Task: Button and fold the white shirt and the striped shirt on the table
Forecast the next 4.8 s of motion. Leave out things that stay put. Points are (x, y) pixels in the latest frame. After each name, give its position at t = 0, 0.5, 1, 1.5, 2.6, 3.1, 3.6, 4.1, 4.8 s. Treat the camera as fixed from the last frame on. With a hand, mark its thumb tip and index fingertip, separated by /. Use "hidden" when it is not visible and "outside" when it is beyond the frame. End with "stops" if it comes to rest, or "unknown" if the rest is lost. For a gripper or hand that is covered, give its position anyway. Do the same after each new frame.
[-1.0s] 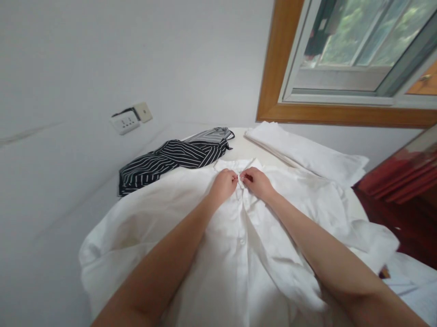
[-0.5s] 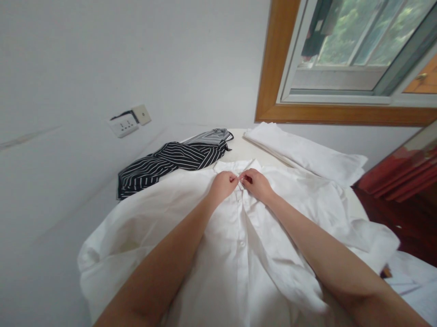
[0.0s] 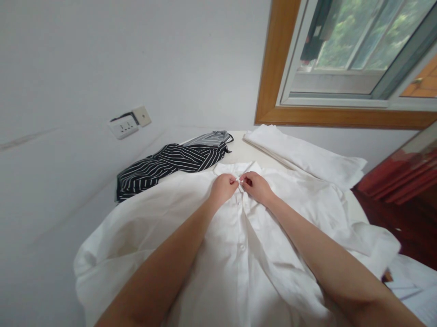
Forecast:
left hand: (235, 183)/(235, 188) (234, 181)/(236, 184) (233, 180)/(236, 182) (234, 180)/(236, 182) (235, 182)/(235, 182) (235, 180)/(236, 183) (235, 181)/(236, 181) (236, 181)/(237, 181) (230, 178)/(233, 172)

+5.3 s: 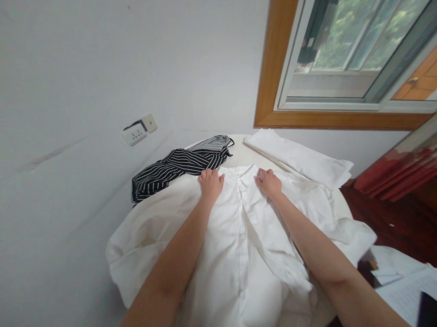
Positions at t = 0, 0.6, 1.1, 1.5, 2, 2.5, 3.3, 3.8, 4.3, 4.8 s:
white button-up shirt: (241, 243) (238, 227) stops
left hand: (223, 175)/(218, 173) (219, 159)/(219, 156) (223, 167)/(225, 162) (229, 187)/(230, 183) (230, 190)/(232, 185) (232, 188)/(234, 185) (231, 188)/(235, 186) (237, 188)/(235, 187) (236, 187)/(234, 188) (235, 184)/(234, 187)
right hand: (256, 177)/(260, 172) (256, 160)/(256, 159) (253, 170)/(252, 159) (257, 191)/(263, 180) (261, 197)/(263, 184) (241, 185)/(238, 182) (242, 190)/(241, 189) (245, 187)/(243, 189) (243, 185)/(240, 184) (243, 186)/(238, 186)

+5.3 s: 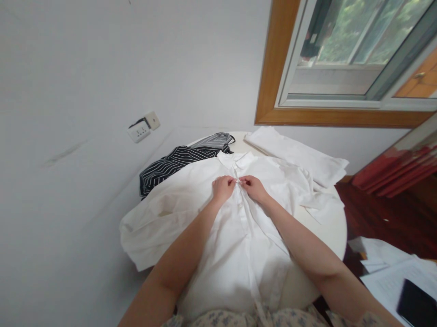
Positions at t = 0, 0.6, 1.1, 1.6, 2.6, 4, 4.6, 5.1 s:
left hand: (235, 180)/(234, 183) (234, 181)/(234, 183) (236, 180)/(234, 184) (232, 182)/(233, 184) (234, 182)/(234, 184) (236, 184)/(234, 182) (233, 182)/(234, 174) (231, 177)/(235, 171)

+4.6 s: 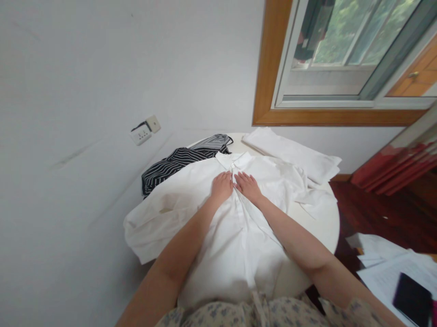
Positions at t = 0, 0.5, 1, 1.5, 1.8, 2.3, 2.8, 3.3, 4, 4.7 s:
left hand: (231, 181)/(232, 174) (229, 177)/(233, 170) (229, 176)/(232, 168) (230, 173)/(231, 165) (228, 172)/(230, 166) (226, 168)/(228, 157) (227, 169)/(231, 156) (227, 173)/(228, 164) (231, 179)/(231, 171) (220, 181)/(219, 173)
right hand: (236, 184)/(235, 175) (233, 186)/(234, 178) (233, 185)/(233, 177) (233, 183)/(233, 173) (232, 179)/(233, 171) (232, 180)/(232, 174) (235, 174)/(235, 166) (234, 174)/(237, 167) (238, 172)/(243, 165) (262, 176)/(264, 170)

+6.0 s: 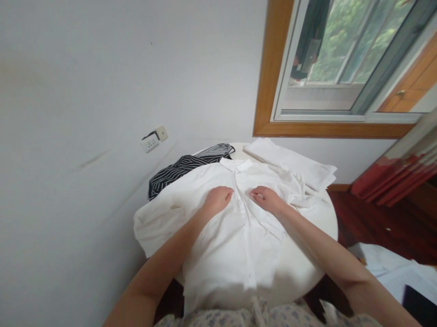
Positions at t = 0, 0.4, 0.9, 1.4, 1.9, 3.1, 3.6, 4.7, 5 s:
left hand: (230, 193)/(234, 194) (238, 202)/(242, 200) (240, 204)/(240, 203) (239, 203)/(239, 204) (239, 202)/(238, 206) (236, 204)/(240, 208) (240, 201)/(238, 208) stops
right hand: (253, 195)/(249, 197) (248, 204)/(244, 201) (247, 200)/(244, 199) (247, 205)/(241, 204) (247, 205)/(241, 203) (240, 207)/(234, 202) (237, 210)/(234, 201) (244, 202)/(243, 203) (244, 203)/(243, 204)

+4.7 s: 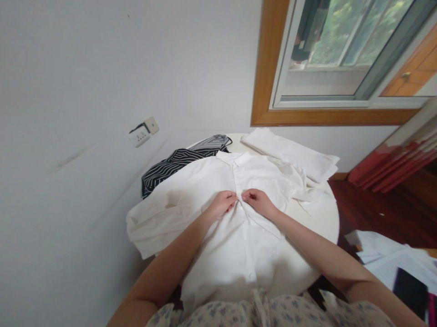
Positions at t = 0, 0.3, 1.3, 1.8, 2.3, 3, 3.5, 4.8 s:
left hand: (239, 198)/(236, 203) (238, 199)/(236, 204) (238, 202)/(237, 204) (239, 200)/(238, 202) (239, 198)/(238, 202) (238, 198)/(238, 202) (239, 200)/(236, 203) (230, 198)/(231, 187)
right hand: (243, 198)/(242, 198) (243, 199)/(242, 200) (244, 199)/(241, 197) (242, 197)/(242, 199) (243, 196)/(241, 201) (244, 197)/(240, 199) (245, 199)/(240, 201) (257, 197)/(253, 184)

